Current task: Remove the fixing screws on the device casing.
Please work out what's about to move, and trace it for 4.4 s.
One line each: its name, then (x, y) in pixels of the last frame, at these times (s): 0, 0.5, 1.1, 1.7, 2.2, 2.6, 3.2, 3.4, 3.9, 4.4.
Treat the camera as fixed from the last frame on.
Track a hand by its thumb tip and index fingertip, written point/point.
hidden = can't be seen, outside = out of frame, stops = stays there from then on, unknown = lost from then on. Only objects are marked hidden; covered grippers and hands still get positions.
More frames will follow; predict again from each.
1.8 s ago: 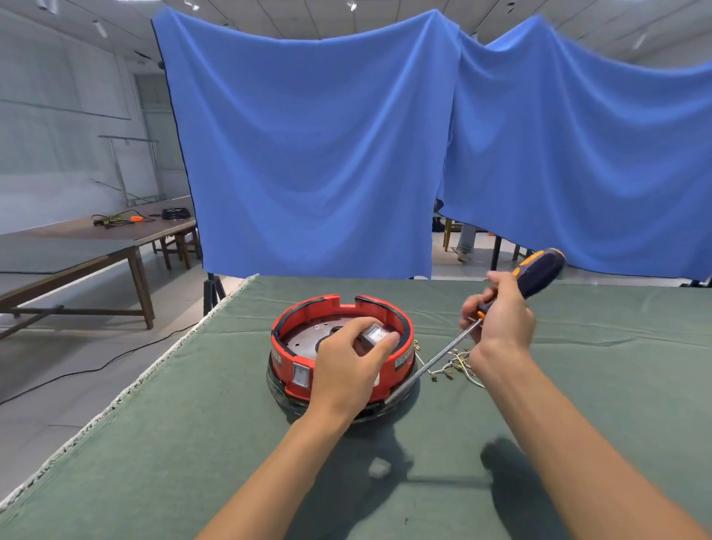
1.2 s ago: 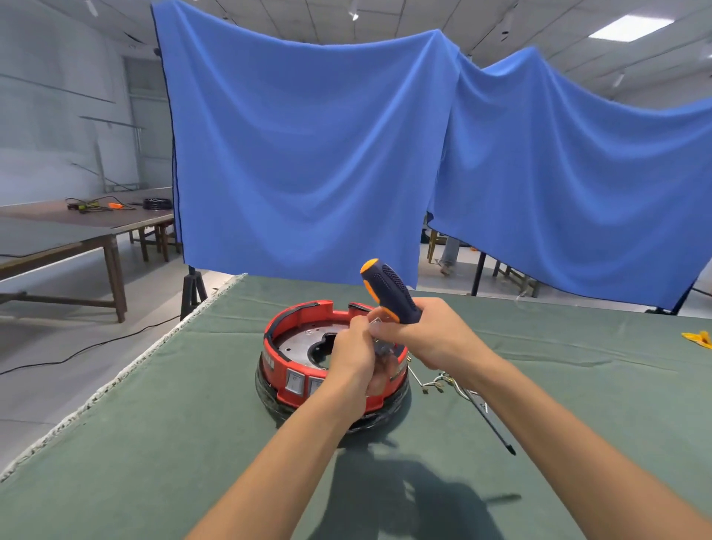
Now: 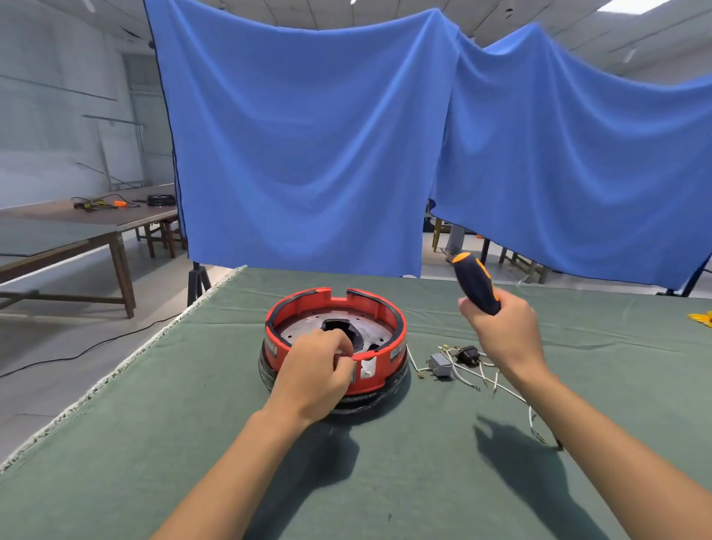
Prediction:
screwdriver with black and orange handle: (503, 334) (488, 323) (479, 339) (480, 351) (481, 360) (487, 366) (475, 370) (474, 364) (447, 336) (441, 332)
round red and black device casing: (335, 345) (334, 351) (328, 343) (325, 345) stops
left hand: (342, 355)/(350, 356) (340, 362)/(352, 360) (332, 337)/(332, 358) (315, 348)/(312, 373) (323, 344)/(321, 369) (325, 345)/(323, 370) (323, 347)/(322, 373) (322, 346)/(319, 373) (320, 346)/(317, 375) (382, 359)/(368, 369)
right hand: (461, 300)/(482, 320) (503, 279)/(496, 306) (497, 317)/(484, 328) (501, 330)/(486, 344) (502, 337)/(487, 353) (510, 347)/(492, 360) (500, 357)/(487, 365) (498, 348)/(484, 356) (469, 299)/(450, 323) (438, 308)/(446, 350)

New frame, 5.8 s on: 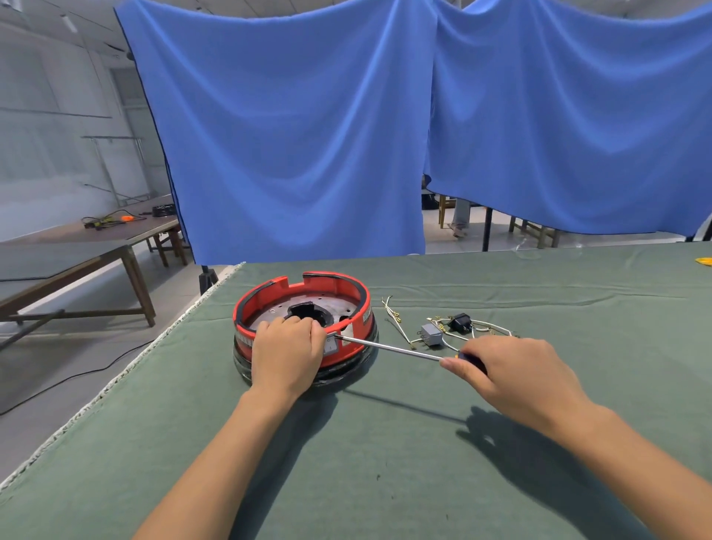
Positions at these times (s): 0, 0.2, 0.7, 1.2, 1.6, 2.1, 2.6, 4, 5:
screwdriver with black and orange handle: (443, 360) (446, 359) (444, 371) (445, 359) (445, 336) (442, 319) (449, 352) (430, 318) (355, 241)
round red and black device casing: (304, 326) (304, 328) (304, 329) (305, 330) (302, 329) (303, 328) (294, 332) (292, 331) (283, 331)
left hand: (311, 321)/(304, 348) (312, 324)/(304, 352) (297, 323)/(301, 331) (295, 321)/(313, 321) (295, 322)/(313, 325) (296, 324)/(313, 328) (295, 325)/(304, 329) (326, 322)/(329, 306) (310, 295)/(315, 320)
right hand: (444, 356)/(465, 365) (458, 361)/(471, 368) (455, 373)/(471, 385) (448, 358)/(484, 376) (444, 322)/(470, 336) (442, 295)/(473, 313) (455, 328)/(483, 357) (429, 288)/(471, 309) (360, 184)/(358, 207)

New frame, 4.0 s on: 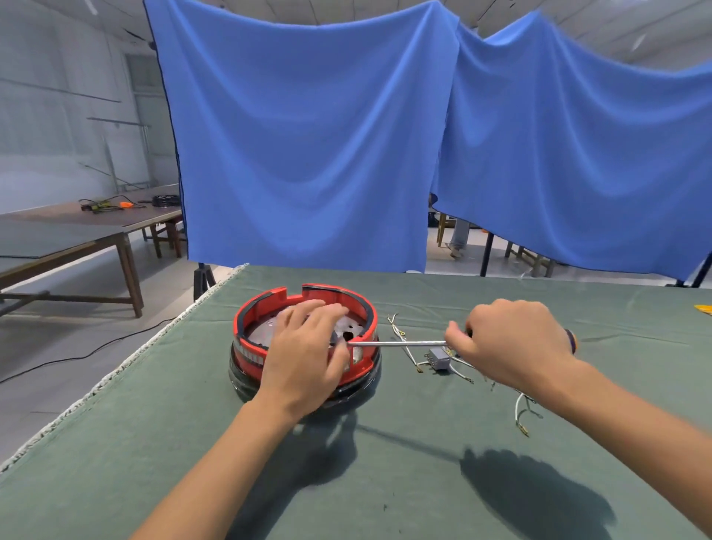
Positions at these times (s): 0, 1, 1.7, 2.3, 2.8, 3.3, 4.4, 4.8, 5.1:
screwdriver with black and orange handle: (447, 343) (387, 260) (403, 269) (366, 239) (337, 239) (402, 261) (314, 250) (384, 250) (456, 304)
left hand: (341, 336)/(344, 320) (330, 309)/(331, 334) (309, 333)/(309, 356) (311, 332)/(310, 356) (308, 330)/(308, 354) (309, 334)/(310, 355) (311, 333)/(313, 351) (306, 337)/(306, 360) (307, 338)/(303, 363)
right hand: (448, 312)/(490, 338) (398, 203)/(394, 226) (412, 215)/(405, 238) (361, 185)/(364, 208) (316, 191)/(325, 205) (413, 199)/(409, 232) (290, 212)/(301, 218) (381, 196)/(384, 227) (485, 263)/(475, 279)

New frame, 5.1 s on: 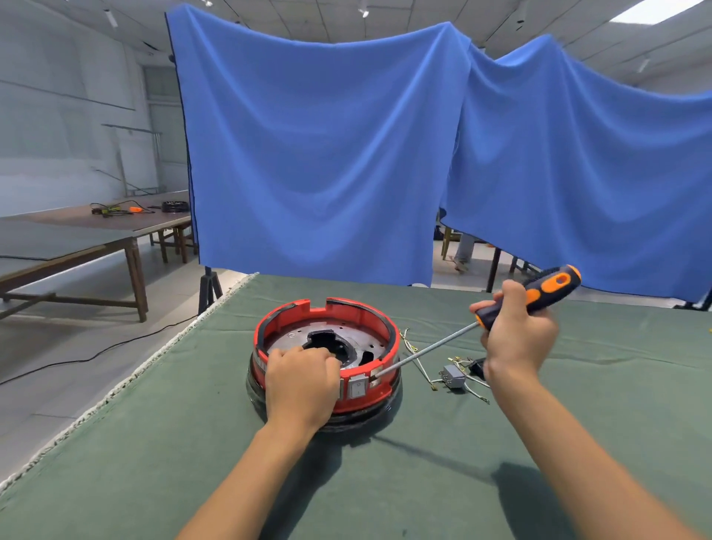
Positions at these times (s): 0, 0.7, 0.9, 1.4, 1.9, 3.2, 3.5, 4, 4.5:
screwdriver with black and orange handle: (476, 324) (467, 336) (448, 318) (425, 307) (471, 350) (416, 334) (456, 341) (472, 379) (450, 371)
right hand: (505, 284)/(496, 300) (487, 308)/(481, 318) (461, 288)/(457, 298) (428, 275)/(428, 283) (499, 318)/(485, 332) (425, 297)/(423, 309) (475, 312)/(466, 323) (508, 357)/(487, 367) (483, 344)/(466, 356)

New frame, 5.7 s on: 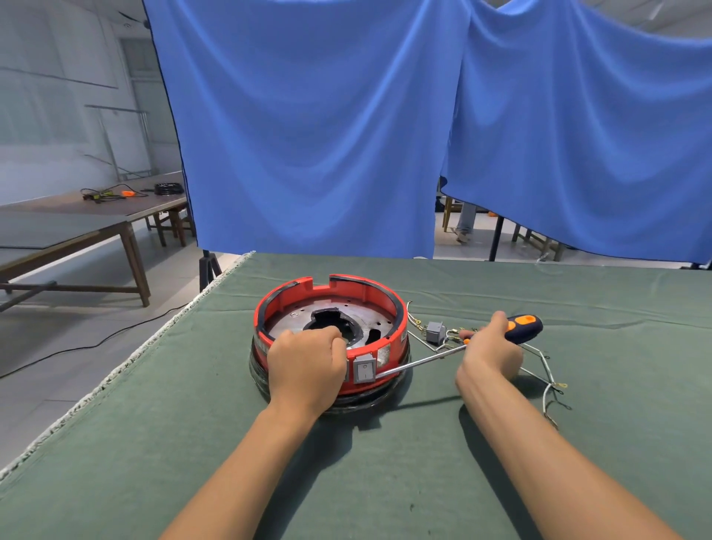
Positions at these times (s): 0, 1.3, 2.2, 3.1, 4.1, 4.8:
screwdriver with black and orange handle: (464, 346) (465, 344) (470, 321) (507, 342) (518, 317) (489, 325)
small gray square switch: (365, 369) (375, 369) (373, 335) (479, 345) (443, 368) (443, 368)
left hand: (328, 338)/(327, 360) (388, 378)/(388, 346) (387, 344)/(375, 305) (394, 370)/(383, 343) (350, 347)/(355, 344) (354, 347)/(343, 342)
right hand: (501, 318)/(473, 334) (495, 316)/(481, 329) (453, 263)/(460, 277) (466, 335)/(484, 339) (494, 260)/(489, 278) (507, 286)/(501, 310)

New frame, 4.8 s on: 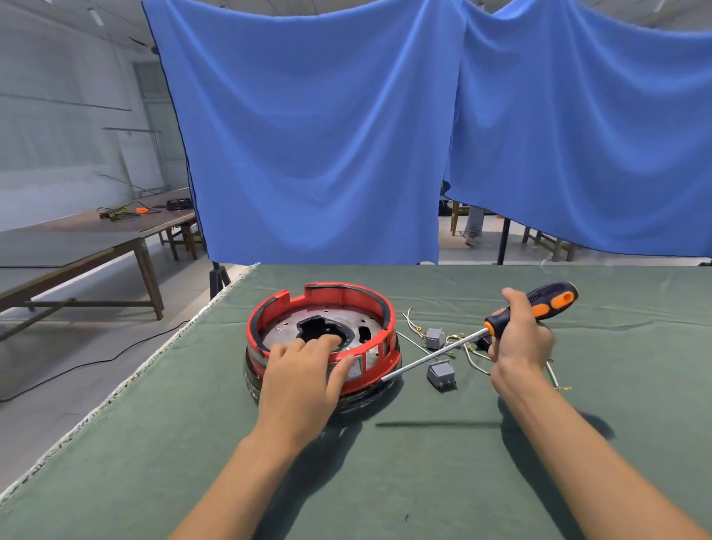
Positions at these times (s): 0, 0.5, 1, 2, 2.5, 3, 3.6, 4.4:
screwdriver with black and orange handle: (485, 331) (497, 332) (499, 338) (492, 352) (476, 322) (494, 327) (438, 287) (499, 334)
left hand: (349, 356)/(340, 351) (358, 363)/(360, 347) (379, 372)/(359, 346) (368, 390)/(357, 344) (367, 388)/(358, 342) (367, 393)/(356, 345) stops
right hand: (502, 291)/(496, 316) (524, 307)/(517, 325) (530, 312)/(514, 330) (528, 332)/(506, 342) (503, 295)/(489, 310) (528, 294)/(506, 311) (446, 242)/(443, 263) (529, 305)/(513, 322)

